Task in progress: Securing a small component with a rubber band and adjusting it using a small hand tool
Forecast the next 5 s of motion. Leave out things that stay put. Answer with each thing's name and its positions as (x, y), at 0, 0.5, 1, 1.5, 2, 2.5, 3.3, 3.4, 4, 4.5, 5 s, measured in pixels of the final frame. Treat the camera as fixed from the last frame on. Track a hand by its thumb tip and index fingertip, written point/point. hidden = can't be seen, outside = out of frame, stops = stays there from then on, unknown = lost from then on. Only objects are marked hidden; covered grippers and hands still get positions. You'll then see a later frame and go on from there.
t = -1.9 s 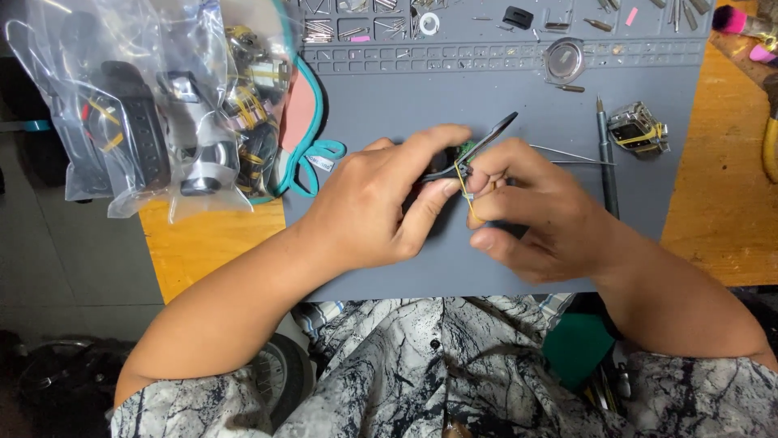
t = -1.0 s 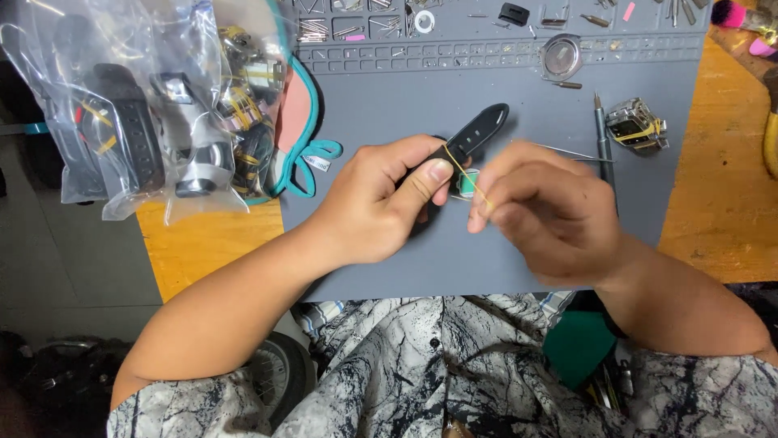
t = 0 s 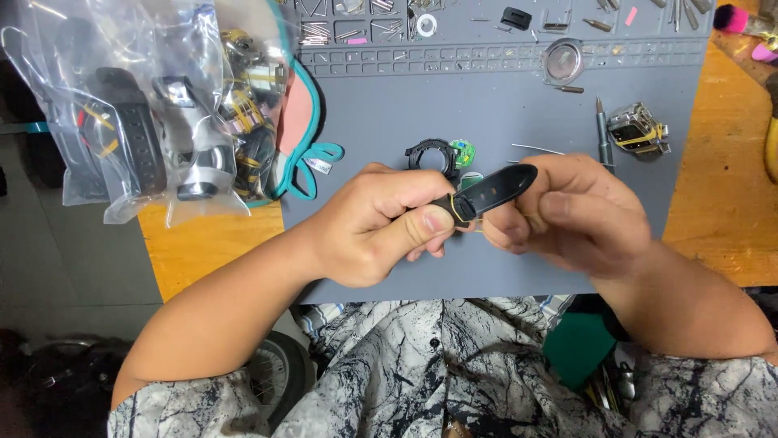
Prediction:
black watch strap bundle: (458, 208) (484, 262) (470, 224) (457, 174) (445, 172) (481, 260) (460, 192) (459, 210) (466, 232) (468, 188) (456, 176)
yellow rubber band: (456, 212) (479, 258) (472, 217) (461, 193) (453, 187) (485, 244) (458, 197) (454, 212) (471, 234) (468, 196) (458, 189)
left hand: (446, 215)/(448, 236) (466, 264)/(467, 270) (462, 231)/(426, 242) (440, 184)/(456, 211) (429, 183)/(449, 206) (468, 261)/(452, 268) (446, 202)/(460, 219) (446, 215)/(459, 233) (463, 241)/(438, 242) (457, 200)/(446, 208) (445, 190)/(433, 196)
right hand: (543, 207)/(549, 231) (512, 186)/(527, 220) (517, 215)/(492, 217) (504, 225)/(481, 227) (504, 212)/(488, 215) (499, 195)/(513, 222) (502, 218)/(478, 209) (506, 212)/(487, 208) (512, 236)/(469, 234) (506, 211)/(485, 211) (487, 223)/(473, 221)

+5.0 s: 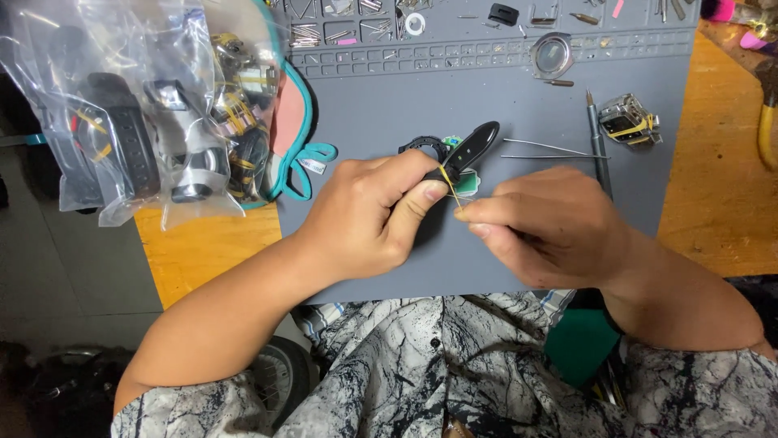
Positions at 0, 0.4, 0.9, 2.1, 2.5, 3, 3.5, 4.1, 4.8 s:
black watch strap bundle: (446, 170) (445, 206) (469, 252) (460, 210) (465, 271) (456, 206) (445, 160) (431, 174) (451, 229)
yellow rubber band: (449, 184) (441, 209) (464, 252) (457, 214) (459, 272) (461, 215) (447, 171) (431, 184) (454, 230)
left hand: (434, 184)/(424, 192) (433, 217)/(445, 233) (456, 260)/(422, 263) (444, 222)/(456, 234) (447, 276)/(447, 288) (448, 221)/(413, 229) (433, 176)/(429, 187) (419, 190)/(447, 202) (448, 238)/(424, 244)
right hand: (478, 217)/(464, 215) (478, 212)/(481, 221) (493, 230)/(490, 245) (486, 211)/(471, 219) (490, 236)/(491, 240) (526, 237)/(523, 110) (486, 235)/(479, 238) (502, 183)/(508, 160) (523, 260)/(491, 183)

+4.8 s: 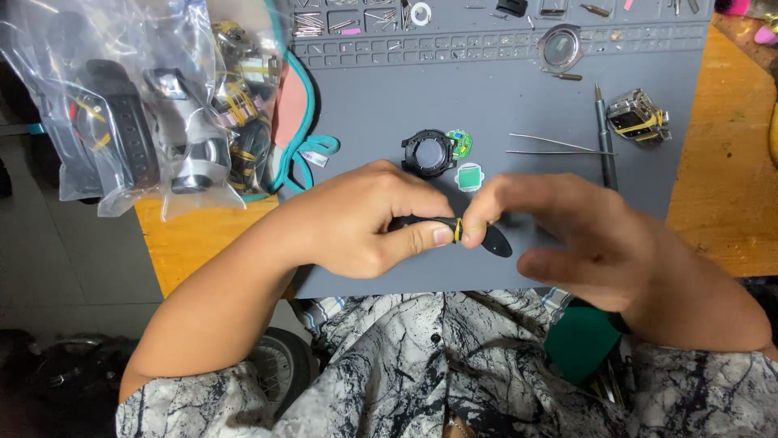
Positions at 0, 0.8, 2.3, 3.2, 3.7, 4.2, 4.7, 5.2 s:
black watch strap bundle: (455, 229) (466, 194) (444, 161) (466, 255) (472, 188) (469, 206) (461, 198) (432, 189)
yellow rubber band: (457, 230) (463, 197) (455, 186) (473, 246) (470, 188) (459, 205) (465, 201) (465, 181)
left hand: (451, 238)/(427, 243) (447, 199)/(447, 193) (431, 174)/(452, 195) (436, 219)/(480, 234) (453, 193)/(473, 167) (459, 219)/(464, 205) (462, 210)/(465, 193) (463, 197)/(472, 176)
right hand: (526, 261)/(496, 184) (485, 260)/(479, 268) (464, 292)/(464, 285) (564, 197)/(528, 136) (580, 238)/(564, 68) (517, 257)/(511, 147) (509, 185)/(496, 134) (510, 198)/(472, 197)

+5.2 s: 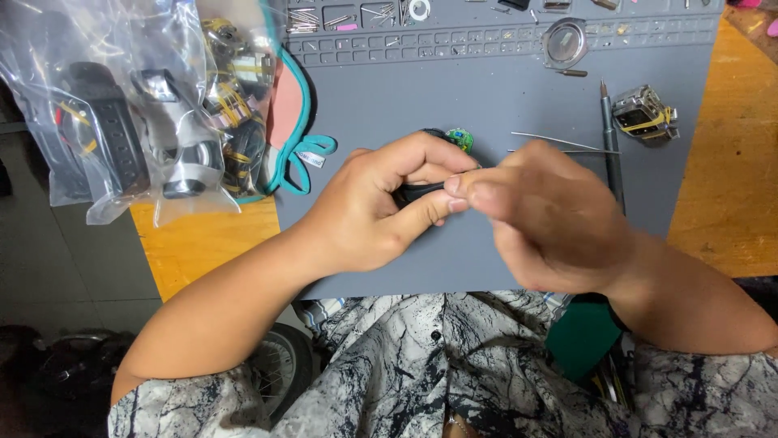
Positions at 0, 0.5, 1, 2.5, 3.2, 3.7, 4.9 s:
black watch strap bundle: (430, 191) (459, 187) (455, 184) (472, 225) (470, 206) (474, 201) (479, 248)
yellow rubber band: (464, 183) (460, 188) (450, 185) (469, 221) (464, 203) (470, 198) (479, 250)
left hand: (462, 199)/(472, 178) (454, 200)/(442, 201) (439, 191)/(432, 217) (455, 218)/(462, 198) (467, 214)/(463, 178) (458, 204)/(470, 171) (488, 259)/(508, 273)
right hand: (511, 200)/(472, 200) (486, 254)/(494, 258) (476, 256)/(482, 257) (596, 228)/(532, 98) (506, 201)/(514, 147) (499, 191)/(502, 124) (495, 255)/(480, 129)

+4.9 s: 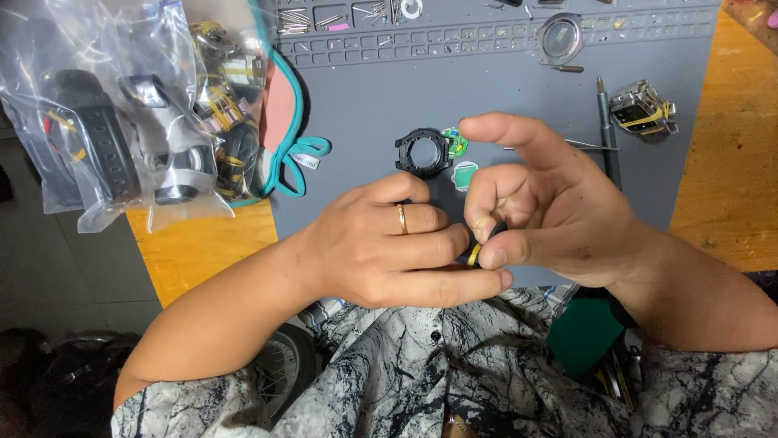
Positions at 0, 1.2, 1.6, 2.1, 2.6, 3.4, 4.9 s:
black watch strap bundle: (474, 251) (472, 229) (472, 205) (463, 161) (441, 183) (449, 189) (466, 231)
yellow rubber band: (474, 253) (466, 228) (477, 197) (479, 192) (450, 183) (456, 189) (464, 226)
left hand: (483, 263)/(503, 276) (468, 237)/(489, 233) (456, 218)/(478, 208) (450, 197)/(464, 172) (451, 195)/(440, 161) (455, 222)/(441, 222) (448, 229)/(476, 217)
right hand: (491, 258)/(473, 129) (495, 214)/(485, 194) (535, 189)/(536, 164) (475, 192)/(496, 163) (468, 191)/(482, 192) (476, 188)/(485, 200) (546, 263)/(561, 242)

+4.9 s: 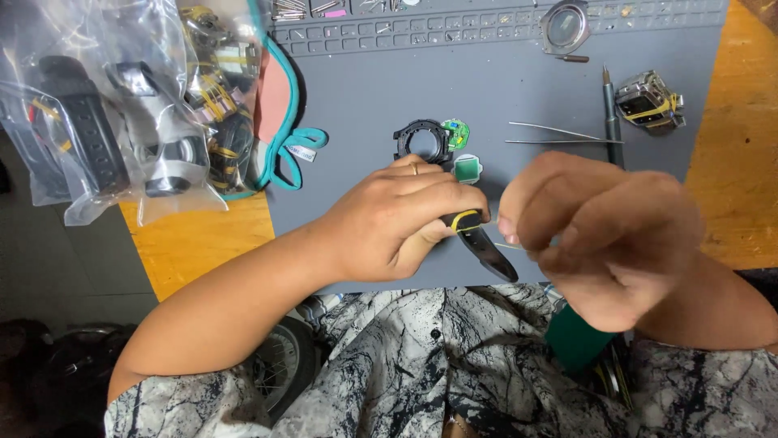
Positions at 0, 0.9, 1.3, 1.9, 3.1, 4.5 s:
black watch strap bundle: (467, 225) (450, 201) (435, 177) (421, 154) (469, 152) (463, 167)
yellow rubber band: (464, 220) (440, 206) (432, 187) (427, 168) (474, 149) (486, 180)
left hand: (448, 223)/(478, 211) (438, 218)/(459, 237) (420, 193)/(441, 227) (411, 171)/(434, 207) (448, 193)/(462, 140) (446, 164)/(418, 161)
right hand: (549, 258)/(565, 237) (482, 229)/(486, 220) (455, 257)/(478, 219) (470, 247)/(465, 245) (481, 162)/(497, 150) (441, 174)/(462, 150)

